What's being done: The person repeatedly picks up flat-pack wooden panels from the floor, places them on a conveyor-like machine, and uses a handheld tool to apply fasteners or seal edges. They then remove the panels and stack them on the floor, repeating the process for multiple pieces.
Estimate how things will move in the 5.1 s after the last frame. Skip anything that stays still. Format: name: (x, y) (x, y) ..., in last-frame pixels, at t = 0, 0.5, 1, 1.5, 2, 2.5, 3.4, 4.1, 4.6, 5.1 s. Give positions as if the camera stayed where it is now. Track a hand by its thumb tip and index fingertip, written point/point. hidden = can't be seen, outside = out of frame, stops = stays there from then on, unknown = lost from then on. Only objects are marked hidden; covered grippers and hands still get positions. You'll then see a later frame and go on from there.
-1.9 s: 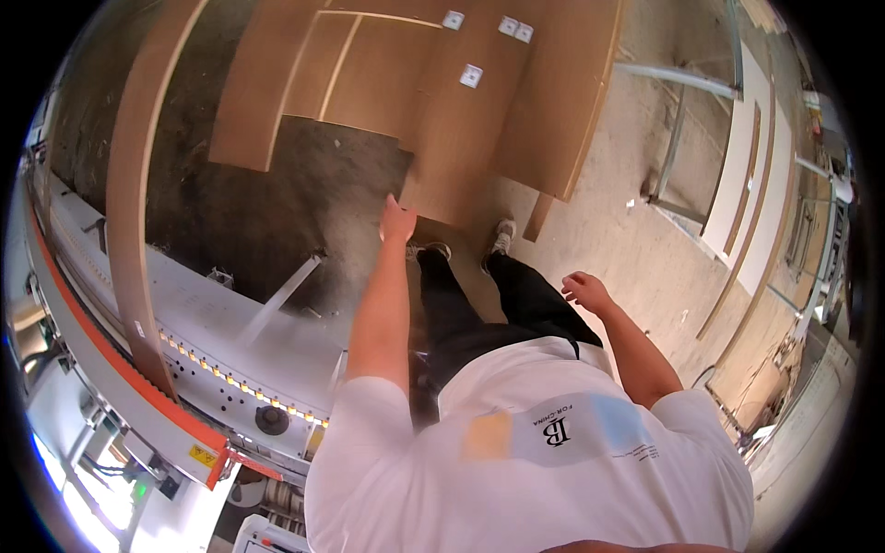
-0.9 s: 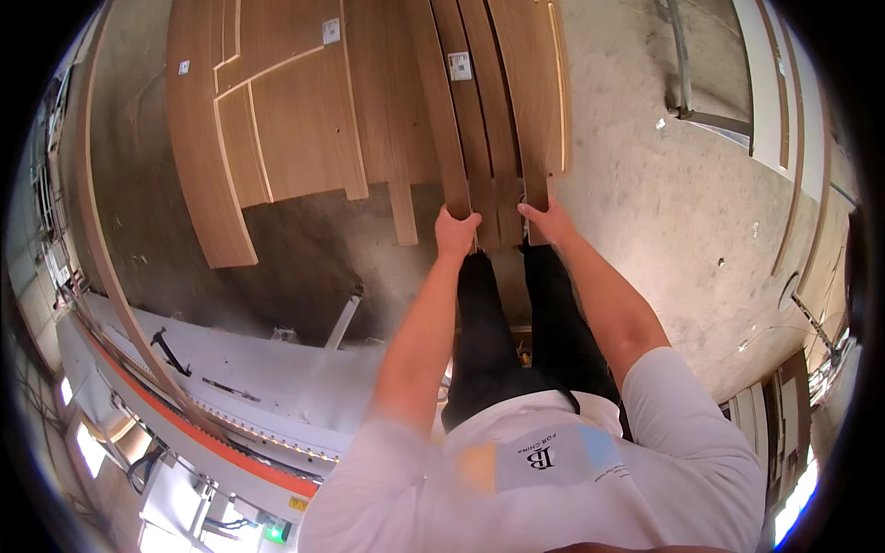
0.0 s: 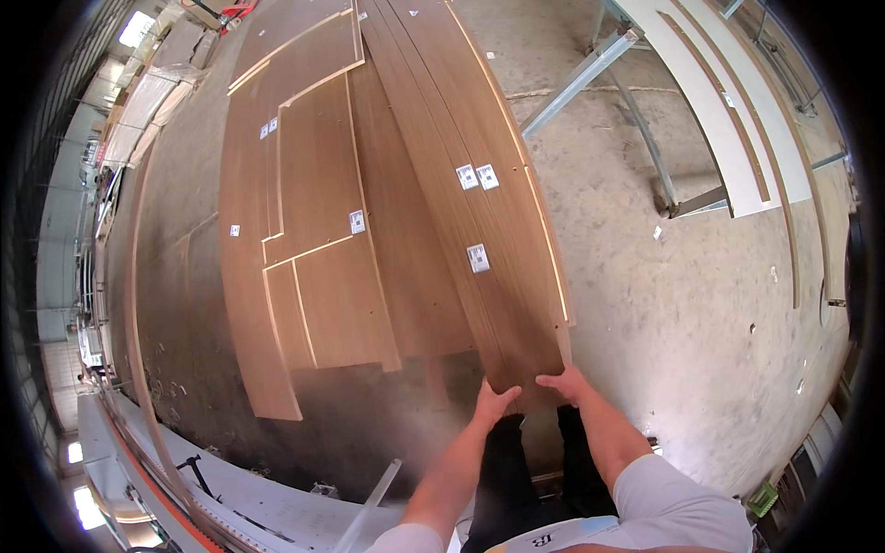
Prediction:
bundle of long brown wooden strips: (449, 166) (444, 229) (453, 187) (464, 244) (467, 233) (481, 244) (520, 184) (667, 319) (766, 326) (801, 199)
left hand: (520, 386)/(502, 369) (493, 443)/(477, 425) (512, 394)/(495, 374) (504, 442)/(488, 426) (510, 416)/(492, 403) (540, 414)/(512, 400) (578, 424)/(560, 397) (603, 288)/(646, 290) (732, 321)/(749, 317) (799, 215)/(809, 228)
right hand: (539, 381)/(546, 365) (513, 438)/(517, 427) (532, 385)/(536, 372) (524, 440)/(527, 430) (533, 408)/(535, 399) (550, 390)/(542, 396) (590, 435)/(596, 411) outside (712, 549)/(736, 523) (752, 488)/(766, 467)

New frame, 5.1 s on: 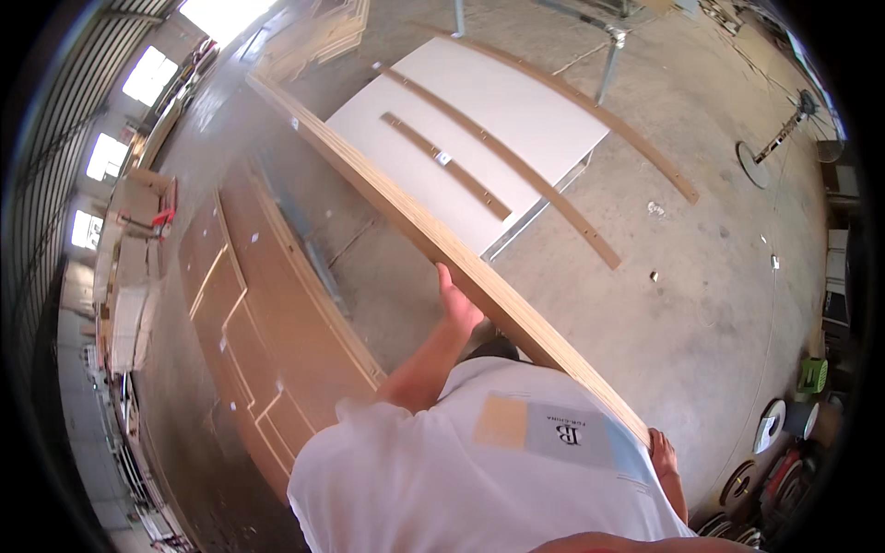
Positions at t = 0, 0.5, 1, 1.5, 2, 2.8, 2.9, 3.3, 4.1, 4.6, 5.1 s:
bundle of long brown wooden strips: (442, 246) (520, 183) (537, 169) (517, 150) (509, 142) (517, 144) stops
long narrow brown wooden strip: (262, 353) (262, 353) (262, 353) (262, 353) (262, 353) (262, 353) (262, 353) (262, 353) (262, 353) (281, 340) (303, 329)
left hand: (441, 264)/(473, 254) (533, 201)/(554, 205) (556, 183)/(554, 202) (537, 294)/(533, 300) (539, 359)/(534, 359) (492, 452)/(498, 449) (487, 450)/(490, 448) (396, 456)/(399, 454) (338, 438)/(330, 442) (393, 428)/(380, 431) (456, 418)/(440, 420)
right hand: (635, 459)/(652, 431) (675, 423)/(685, 403) (692, 352)/(690, 345) (640, 306)/(645, 290) (650, 301)/(659, 286) (520, 339)/(524, 336) (527, 342)/(530, 336) (415, 356)/(420, 355) (529, 446)/(536, 450) (527, 453)/(534, 455) (431, 421)/(448, 400)

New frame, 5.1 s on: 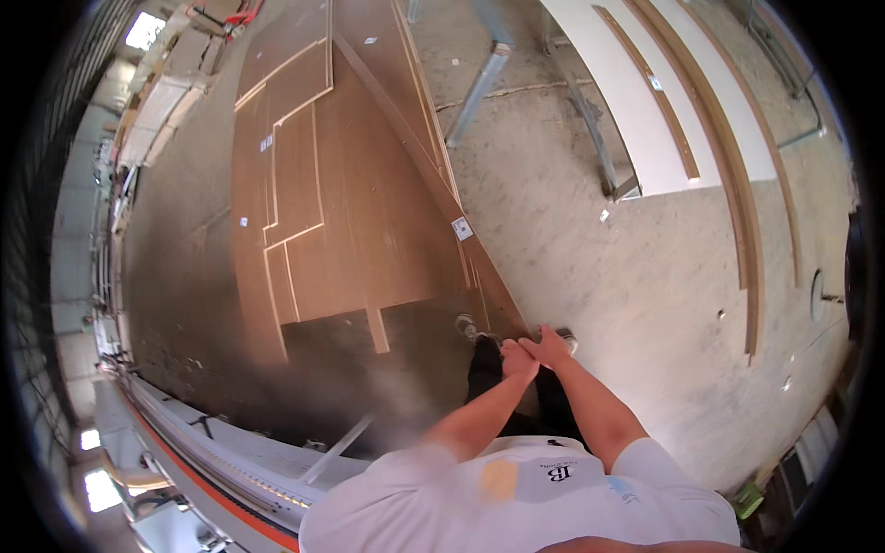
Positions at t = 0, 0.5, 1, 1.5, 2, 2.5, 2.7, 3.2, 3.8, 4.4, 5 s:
long narrow brown wooden strip: (419, 155) (489, 173) (580, 211) (672, 110) (699, 109) (710, 102) (695, 75) stops
left hand: (539, 350)/(518, 343) (555, 343)/(547, 351) (620, 316)/(622, 318) (693, 203)/(690, 204) (706, 181)/(703, 182) (610, 243)/(605, 240) (592, 260)/(587, 263) (531, 282)/(534, 284) (454, 243)/(462, 242) (361, 147)/(367, 150) (329, 103)/(335, 105)
right hand: (522, 342)/(544, 326) (588, 377)/(601, 368) (667, 452)/(680, 449) (690, 378)/(704, 374) (721, 325)/(733, 325) (736, 250)/(744, 246) (718, 254)/(721, 249) (660, 212)/(660, 217) (495, 144)/(497, 145) (407, 117)/(411, 106) (407, 119)/(409, 106)

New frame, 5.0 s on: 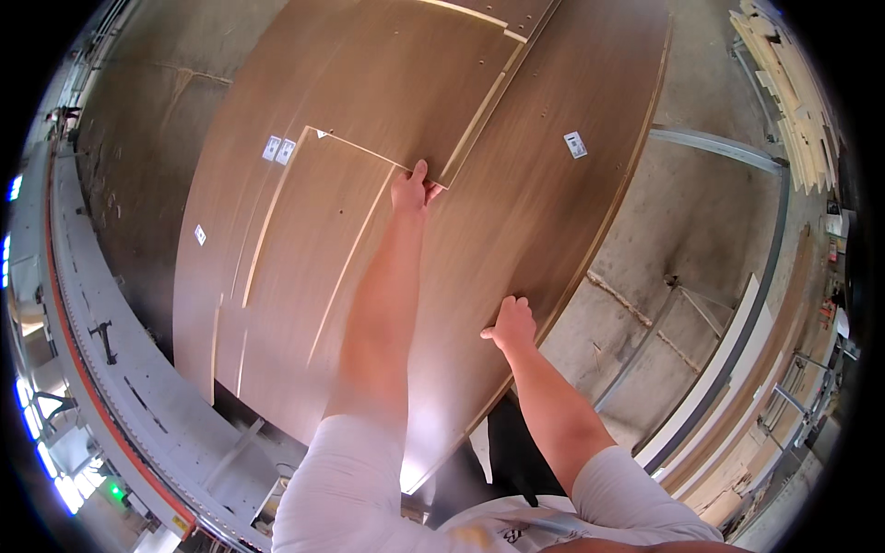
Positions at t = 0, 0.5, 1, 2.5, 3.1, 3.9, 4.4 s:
short narrow brown wooden strip: (567, 17) (567, 17) (488, 178) outside outside (658, 542) (658, 542)
large brown panel with drilled holes: (408, 83) (352, 191) (309, 331) (297, 382) stops
left hand: (422, 159)/(427, 165) (388, 255)/(392, 260) (325, 406)/(331, 410) (453, 500)/(454, 495) (448, 528)/(453, 525) (375, 536)/(379, 534) (343, 534)/(347, 531)
right hand: (488, 333)/(508, 311) (490, 333)/(514, 305) (435, 282)/(448, 286) outside (643, 544)/(654, 544) (521, 506)/(520, 502) (400, 488)/(407, 481)

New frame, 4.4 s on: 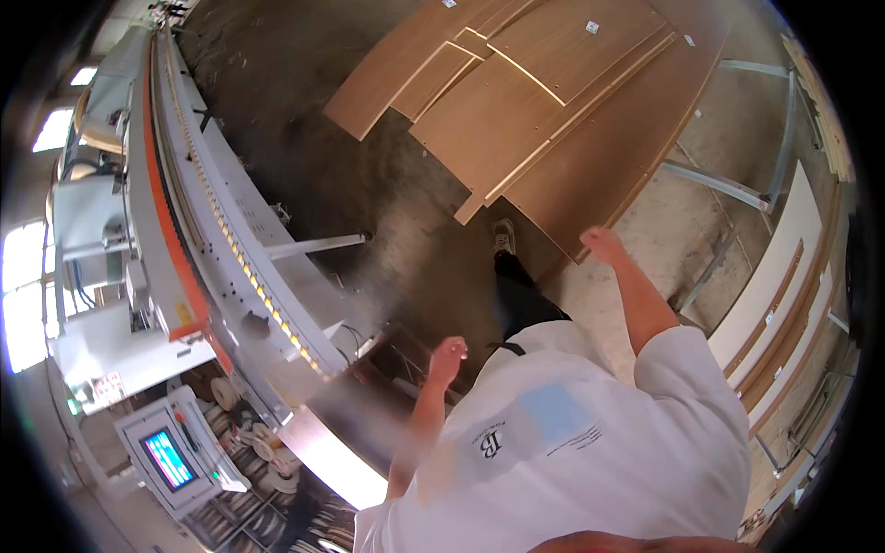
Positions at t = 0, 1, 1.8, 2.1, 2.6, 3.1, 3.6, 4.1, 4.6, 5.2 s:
wide brown panel with central label: (578, 39) (557, 70) (485, 216) (462, 216) (366, 274) (363, 281) (373, 275) (358, 281) (340, 288) (332, 302)
metal air blow gun with hose: hidden hidden hidden hidden hidden hidden (243, 464) (302, 495) (316, 469) (387, 371)
left hand: (459, 347)/(462, 346) (449, 250)/(453, 251) (374, 262)/(381, 278) (337, 272)/(346, 287) (292, 377)/(298, 383) (257, 428)/(256, 435) (242, 453)/(243, 455) (305, 495)/(305, 503) (319, 469)/(325, 480) (388, 381)/(385, 384)
right hand: (584, 237)/(586, 239) (532, 133)/(535, 127) (629, 177)/(636, 195) (624, 167)/(619, 176) (488, 159)/(491, 169) (420, 223)/(420, 231) (420, 219)/(435, 223) (416, 226)/(427, 226) (410, 251)/(416, 238) (410, 217)/(419, 229)

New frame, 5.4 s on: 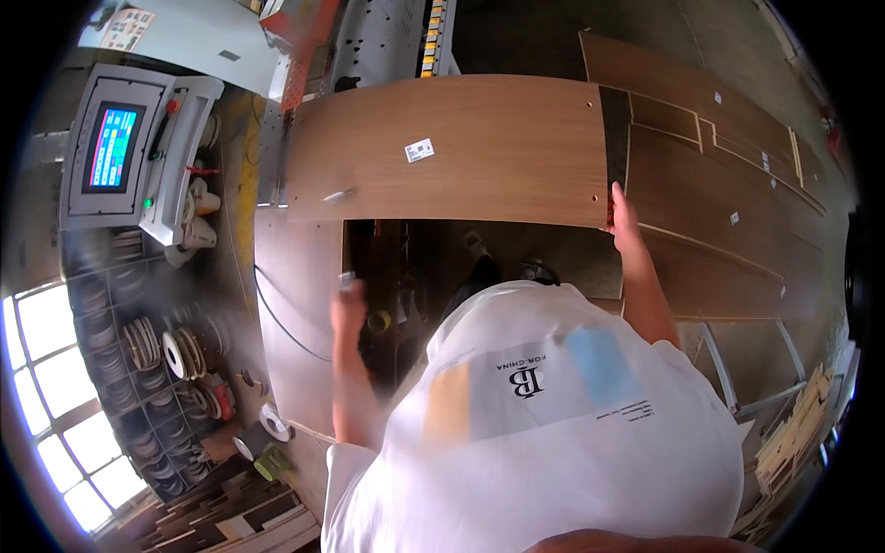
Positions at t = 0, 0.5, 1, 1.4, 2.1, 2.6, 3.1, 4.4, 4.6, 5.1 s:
wide brown panel with central label: (440, 149) (437, 152) (435, 152) (432, 149) (427, 151) (416, 141) (423, 75) outside stops
metal air blow gun with hose: (347, 281) (430, 326) (431, 343) (316, 316) (399, 272) (366, 219) (363, 140) (505, 222) (495, 218) (505, 232)
left hand: (367, 283)/(364, 293) (430, 335)/(413, 332) (431, 352)/(414, 349) (327, 311)/(333, 324) (409, 281)/(407, 275) (379, 213)/(377, 203) (376, 137)/(374, 133) (511, 231)/(490, 225) (503, 220)/(481, 217) (514, 237)/(496, 238)
right hand: (616, 186)/(601, 198) (608, 183)/(601, 192) (606, 182)/(602, 189) (607, 179)/(600, 190) (594, 194)/(586, 198) (580, 183)/(580, 185) (567, 103)/(564, 110) (632, 246)/(619, 249) (631, 238)/(615, 244) (646, 247)/(628, 244)

